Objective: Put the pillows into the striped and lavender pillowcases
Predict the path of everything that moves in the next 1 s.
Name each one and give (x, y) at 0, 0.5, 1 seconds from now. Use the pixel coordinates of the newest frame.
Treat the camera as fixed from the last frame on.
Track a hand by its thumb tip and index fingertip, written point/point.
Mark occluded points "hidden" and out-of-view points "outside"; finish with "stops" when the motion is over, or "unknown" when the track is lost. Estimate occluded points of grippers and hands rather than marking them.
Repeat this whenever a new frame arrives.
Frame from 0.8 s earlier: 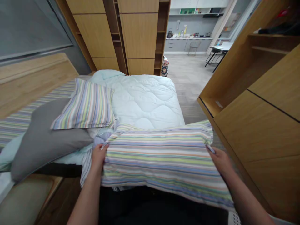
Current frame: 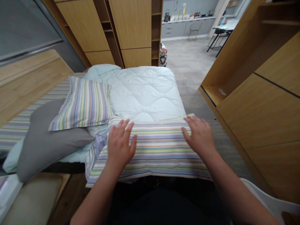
left hand: (133, 136)/(130, 123) (133, 131)/(130, 126) (121, 135)/(114, 134)
right hand: (183, 129)/(184, 120) (176, 133)/(179, 125) (188, 135)/(192, 135)

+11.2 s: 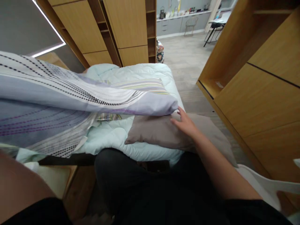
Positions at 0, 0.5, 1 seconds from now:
right hand: (172, 118)/(176, 106) (166, 136)/(162, 130) (169, 138)/(166, 136)

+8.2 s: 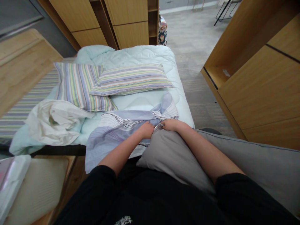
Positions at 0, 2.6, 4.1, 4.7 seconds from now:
grey pillow: (176, 157) (174, 155) (176, 155) (193, 164)
lavender patterned pillowcase: (124, 130) (132, 132) (132, 129) (141, 130)
left hand: (154, 134)/(153, 134) (156, 161)/(153, 162) (153, 162)/(148, 153) (153, 158)/(153, 156)

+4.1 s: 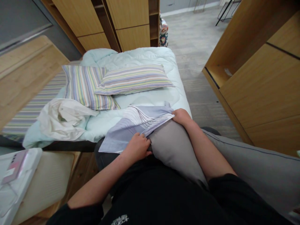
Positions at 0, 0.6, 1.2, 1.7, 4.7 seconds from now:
grey pillow: (174, 149) (192, 158) (186, 153) (184, 146) (185, 144)
lavender patterned pillowcase: (134, 125) (142, 126) (142, 126) (160, 116) (154, 114)
left hand: (153, 156)/(148, 147) (153, 153)/(153, 151) (156, 156)/(155, 156) (157, 145)/(156, 145) (161, 138)/(162, 132)
right hand: (172, 117)/(173, 118) (181, 125)/(180, 127) (180, 121)/(178, 120) unknown

